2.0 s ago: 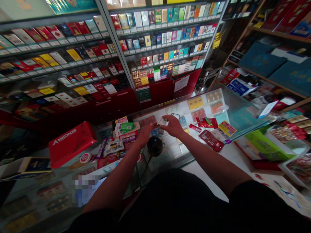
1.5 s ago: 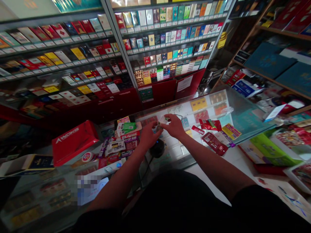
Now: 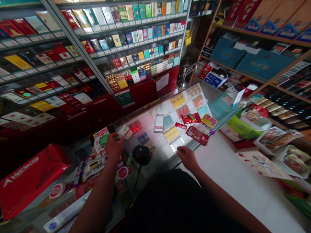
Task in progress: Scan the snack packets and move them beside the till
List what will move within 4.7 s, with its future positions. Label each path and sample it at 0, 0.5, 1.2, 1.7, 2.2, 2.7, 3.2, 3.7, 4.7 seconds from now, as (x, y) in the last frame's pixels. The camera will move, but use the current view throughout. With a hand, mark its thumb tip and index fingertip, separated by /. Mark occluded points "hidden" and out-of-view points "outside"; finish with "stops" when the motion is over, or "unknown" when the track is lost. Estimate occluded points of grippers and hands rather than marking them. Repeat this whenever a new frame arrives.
dark red snack pouch: (197, 135) (198, 135) (196, 134) (199, 133) (185, 155) (171, 148) (152, 130) (142, 129) (140, 132)
left hand: (123, 137)/(117, 134) (123, 165)/(117, 163) (156, 167)/(151, 166) (164, 164)/(161, 162) (176, 160)/(177, 151) (165, 154)/(163, 152) (144, 137)/(144, 132) (136, 135)/(136, 130) (133, 137)/(132, 134)
right hand: (178, 151)/(177, 150) (209, 141)/(209, 144) (206, 137)/(207, 138) (208, 133)/(208, 134) (194, 149)/(196, 151) (175, 158)/(175, 154) (158, 136)/(157, 134) (150, 133)/(148, 133) (147, 137)/(146, 137)

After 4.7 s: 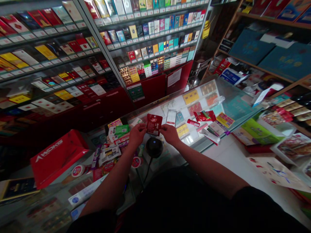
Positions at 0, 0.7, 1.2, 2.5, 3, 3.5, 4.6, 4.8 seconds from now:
dark red snack pouch: (154, 125) (154, 127) (156, 129) (158, 126) (159, 127) (157, 129) (163, 128) (165, 131)
left hand: (146, 129)/(146, 126) (147, 132)/(146, 128) (149, 134)/(148, 130) (155, 131)/(153, 128) (155, 132)/(153, 129) (153, 133)/(152, 129) (153, 130)/(152, 127) (154, 131)/(154, 128)
right hand: (161, 130)/(159, 130) (161, 131)/(159, 131) (163, 134)/(161, 134) (161, 132)/(160, 130) (161, 133)/(159, 133) (164, 133)/(164, 134) (171, 129)/(172, 128) (174, 130)/(176, 129)

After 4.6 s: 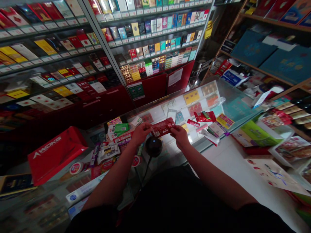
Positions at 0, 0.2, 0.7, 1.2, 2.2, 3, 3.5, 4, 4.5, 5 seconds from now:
dark red snack pouch: (163, 127) (164, 131) (164, 128) (158, 125) (105, 138) (106, 142) (107, 144) stops
left hand: (153, 130)/(152, 126) (154, 130)/(153, 127) (153, 127)/(152, 124) (145, 126)/(143, 125) (97, 151)/(92, 152) unknown
right hand: (171, 129)/(172, 128) (174, 129)/(176, 128) (175, 125)/(176, 125) (171, 123)/(173, 123) (178, 138)/(179, 139) (180, 150)/(181, 150) (188, 150)/(188, 152) (207, 133)/(206, 133) (203, 126)/(201, 121) (203, 123)/(200, 120)

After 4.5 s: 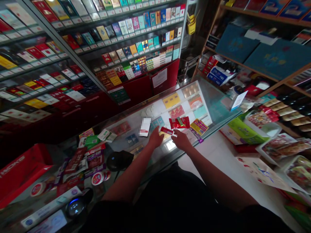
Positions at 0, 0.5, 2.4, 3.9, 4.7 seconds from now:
short red snack stick: (168, 131) (167, 132) (125, 143) (110, 146) (102, 149)
left hand: (164, 134)/(160, 126) (163, 135)/(162, 128) (108, 145)/(114, 139) (102, 148)/(102, 145) (101, 152)/(99, 147)
right hand: (172, 136)/(172, 130) (172, 134)/(171, 130) (127, 147)/(128, 143) (124, 148)/(126, 143) (132, 151)/(133, 149)

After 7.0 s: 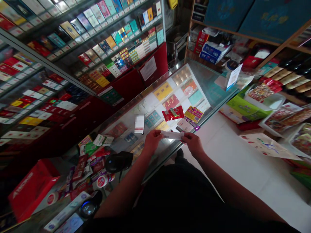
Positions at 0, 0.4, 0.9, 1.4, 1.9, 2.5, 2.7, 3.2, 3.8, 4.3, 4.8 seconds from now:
long white sachet: (172, 135) (161, 135) (149, 133) (139, 134) (137, 136) (135, 137) (134, 137) (122, 141) (119, 142) (117, 150) (115, 149)
left hand: (164, 135)/(162, 133) (148, 140)/(146, 138) (127, 144)/(126, 143) (113, 146)/(113, 144) (112, 145)/(113, 143) (112, 148)/(112, 142) (109, 149)/(110, 144) (99, 153)/(98, 152) (98, 155)/(98, 153) (97, 166)/(97, 165) (96, 168)/(97, 167)
right hand: (181, 137)/(182, 136) (167, 137)/(169, 135) (147, 139)/(151, 136) (132, 144)/(136, 141) (130, 144)/(134, 140) (129, 144)/(133, 140) (127, 145)/(131, 140) (127, 148)/(130, 144) (131, 149)/(134, 145) (135, 152)/(137, 148) (146, 153)/(147, 150)

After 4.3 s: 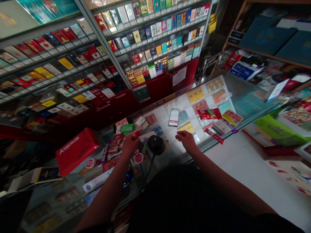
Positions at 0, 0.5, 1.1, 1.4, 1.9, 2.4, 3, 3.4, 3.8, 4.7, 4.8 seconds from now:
long red sachet: (214, 135) (214, 135) (214, 135) (212, 136) (214, 137) (211, 137) (198, 134) (182, 128) (170, 127) (164, 130) (164, 130)
left hand: (140, 140)/(139, 140) (148, 137)/(147, 138) (196, 135)/(196, 133) (206, 133)/(205, 129) (212, 135)/(210, 130) (207, 133)/(203, 129) (196, 129)/(192, 128) (176, 127)/(171, 126) (161, 127)/(157, 125) (153, 129)/(152, 126) (153, 130)/(152, 125)
right hand: (177, 135)/(177, 133) (187, 139)/(186, 137) (217, 140)/(216, 139) (225, 139)/(225, 140) (224, 138)/(224, 140) (223, 136)/(222, 138) (211, 132)/(207, 131) (194, 124)/(192, 123) (180, 124)/(181, 123) (171, 130)/(173, 126) (172, 130)/(173, 126)

